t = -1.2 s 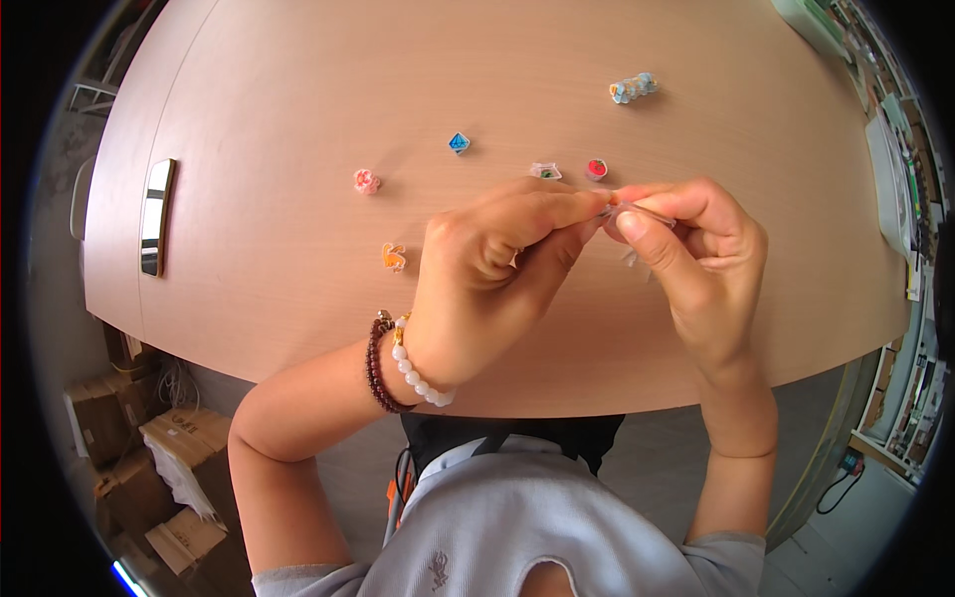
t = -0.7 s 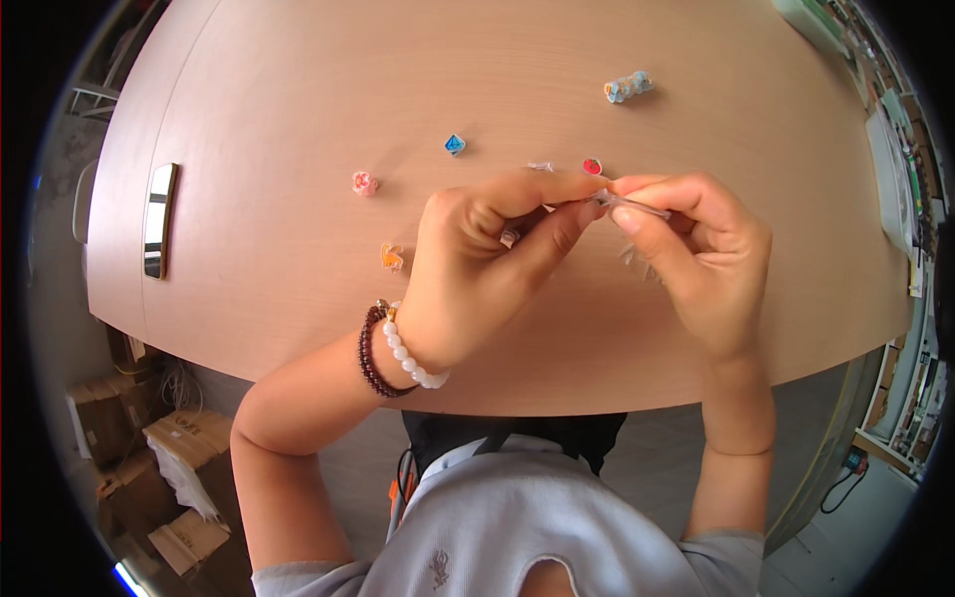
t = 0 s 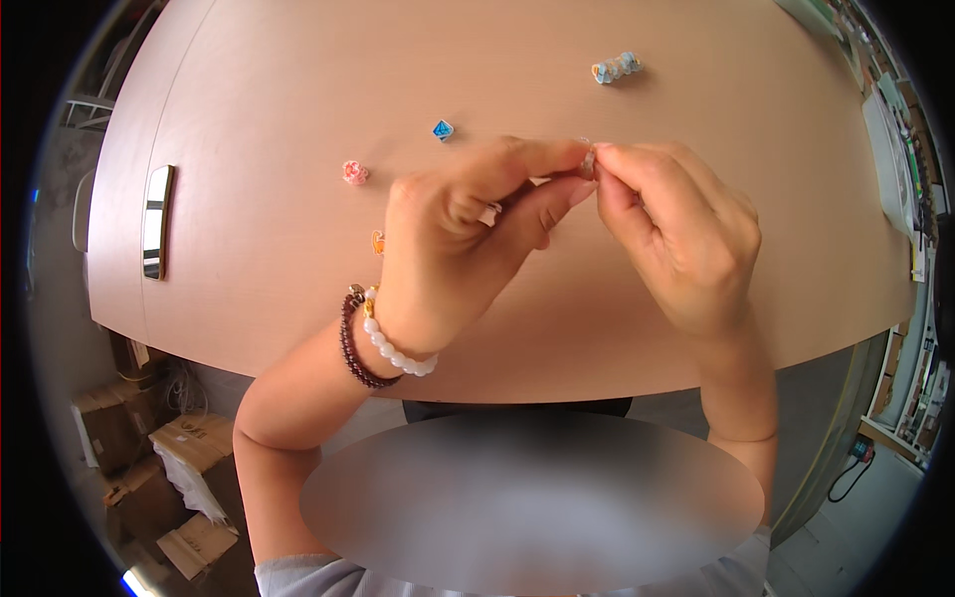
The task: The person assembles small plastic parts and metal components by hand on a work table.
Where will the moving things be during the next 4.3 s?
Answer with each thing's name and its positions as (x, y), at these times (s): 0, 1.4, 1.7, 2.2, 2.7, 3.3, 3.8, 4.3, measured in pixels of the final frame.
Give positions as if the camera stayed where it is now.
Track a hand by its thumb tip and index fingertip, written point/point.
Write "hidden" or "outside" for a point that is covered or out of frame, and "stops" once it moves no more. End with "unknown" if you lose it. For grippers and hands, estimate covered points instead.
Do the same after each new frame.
small clear plastic card with round red-and-white label: hidden hidden (652, 220) (682, 169) (649, 176) (604, 189) (600, 196) (626, 176)
small reddish metal bead: (588, 164) (548, 213) (593, 198) (557, 155) (564, 166) (575, 181) (568, 197) (572, 179)
left hand: (563, 201)/(575, 155) (458, 78)/(558, 97) (514, 125)/(567, 129) (547, 164)/(572, 150) (556, 188)/(559, 166) (558, 200)/(565, 178) (546, 214)/(556, 198) (557, 197)/(558, 183)
right hand: (606, 169)/(615, 158) (570, 224)/(566, 199) (577, 216)/(598, 196) (649, 186)/(639, 130) (631, 187)/(646, 180) (617, 177)/(624, 193) (599, 196)/(608, 206) (625, 174)/(625, 181)

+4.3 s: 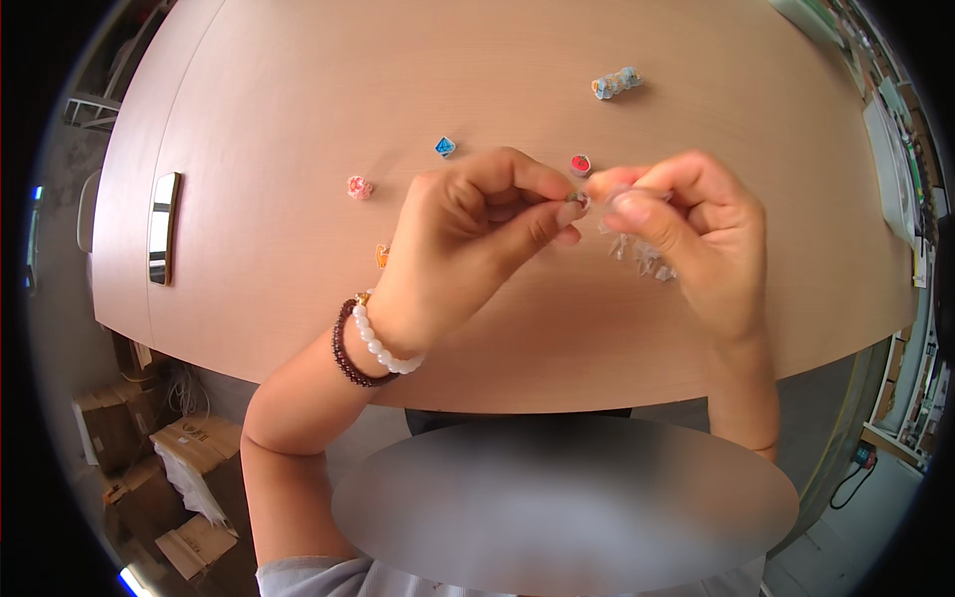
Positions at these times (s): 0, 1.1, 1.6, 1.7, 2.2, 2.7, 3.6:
small clear plastic card with round red-and-white label: (633, 197) hidden hidden hidden (773, 186) (765, 243) hidden
small reddish metal bead: (579, 199) (582, 215) (502, 94) (502, 96) (505, 106) (508, 115) (508, 115)
left hand: (564, 216)/(566, 201) (575, 238)/(585, 206) (484, 101)/(495, 88) (492, 100)/(501, 92) (597, 183)/(627, 157) (706, 269)/(709, 205) (349, 189)/(375, 171)
right hand: (632, 195)/(632, 202) (610, 228)/(628, 245) (682, 252)/(697, 255) (675, 251)/(691, 257) (756, 198)/(748, 191) (752, 235)/(751, 203) (766, 226)/(768, 206)

